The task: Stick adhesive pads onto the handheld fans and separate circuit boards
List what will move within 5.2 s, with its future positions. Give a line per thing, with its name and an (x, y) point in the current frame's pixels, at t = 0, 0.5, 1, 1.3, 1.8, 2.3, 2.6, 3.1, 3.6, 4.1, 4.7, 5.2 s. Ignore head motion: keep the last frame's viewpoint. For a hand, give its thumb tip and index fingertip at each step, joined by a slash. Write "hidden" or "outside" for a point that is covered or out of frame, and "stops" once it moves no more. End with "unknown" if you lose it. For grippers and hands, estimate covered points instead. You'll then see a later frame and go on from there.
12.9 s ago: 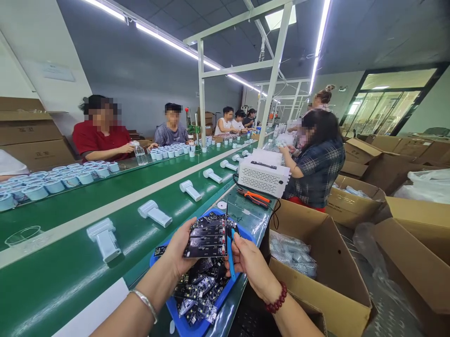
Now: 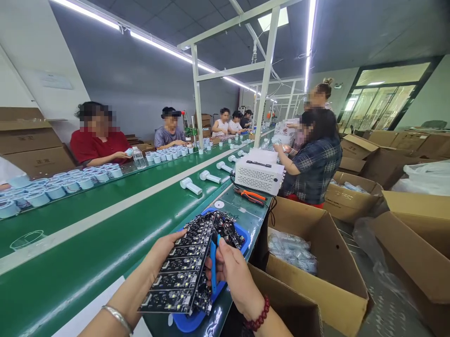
black circuit board panel: hidden (187, 263) (190, 261) (192, 262) (191, 260) (190, 261) (195, 251) (195, 238) (198, 241) (196, 239) (203, 235) (204, 234)
blue-handled cutters: (214, 256) (213, 262) (216, 263) (215, 261) (220, 275) (220, 278) (217, 270) (216, 258) (214, 266) (215, 279) (216, 272) (218, 268)
right hand: (225, 234)/(217, 261) (223, 240)/(218, 265) (223, 239)/(219, 265) (223, 236)/(219, 263) (221, 259)/(222, 288) (218, 258)/(218, 287) (223, 244)/(217, 271) (222, 234)/(216, 256) (220, 249)/(217, 274) (217, 260)/(211, 288) (230, 252)/(218, 279) (231, 252)/(224, 279)

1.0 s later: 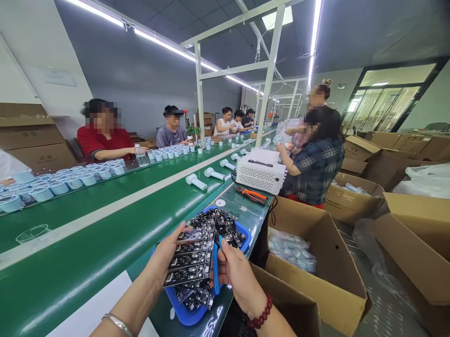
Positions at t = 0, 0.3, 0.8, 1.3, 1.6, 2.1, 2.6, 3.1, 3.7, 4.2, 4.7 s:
black circuit board panel: (191, 256) (193, 258) (192, 256) (192, 256) (196, 247) (196, 235) (200, 237) (198, 235) (204, 232) stops
blue-handled cutters: (217, 258) (216, 257) (220, 271) (220, 273) (219, 265) (217, 253) (216, 261) (216, 274) (216, 268) (217, 264) (227, 267)
left hand: (189, 223)/(194, 229) (199, 233)/(194, 230) (198, 229)/(193, 230) (198, 230)/(193, 229) (199, 229)/(196, 231) (191, 217)/(195, 219) (200, 223)/(194, 224) (194, 221)/(189, 221) (197, 225)/(197, 222) (198, 226)/(202, 227) (203, 220)/(202, 226)
right hand: (224, 235)/(219, 261) (224, 233)/(220, 259) (222, 255)/(222, 284) (219, 254)/(218, 282) (224, 241)/(218, 267) (223, 231)/(217, 253) (221, 245)/(217, 270) (218, 256)/(212, 283) (231, 249)/(219, 274) (232, 249)/(225, 274) (242, 257)/(234, 283)

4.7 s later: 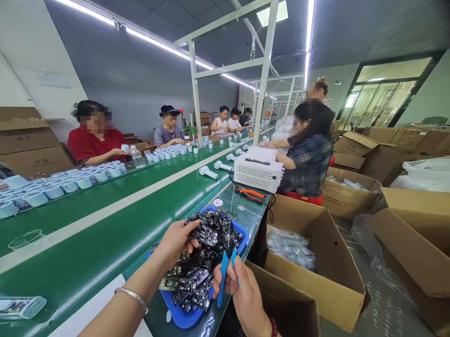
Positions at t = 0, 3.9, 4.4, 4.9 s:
blue-handled cutters: (226, 268) (143, 330) stops

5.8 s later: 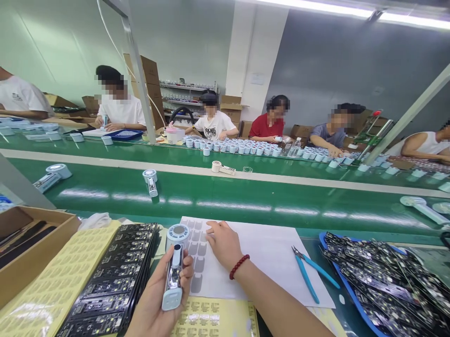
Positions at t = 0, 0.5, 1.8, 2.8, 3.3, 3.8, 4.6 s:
light blue handheld fan: (175, 263) (177, 260) (182, 280) (183, 306) (185, 306) (186, 304) (199, 278)
small gray adhesive pad: hidden (210, 226) (196, 277) hidden hidden hidden hidden
left hand: (177, 255)/(185, 251) (178, 252)/(186, 250) (189, 263)/(190, 267) (199, 306)/(200, 288) (202, 304)/(201, 287) (203, 304)/(201, 287) (196, 262)/(201, 258)
right hand: (204, 235)/(204, 227) (208, 230)/(208, 220) (193, 312)/(199, 288) (239, 323)/(238, 333) (237, 323)/(236, 335) (223, 300)/(219, 307) (206, 312)/(209, 318)

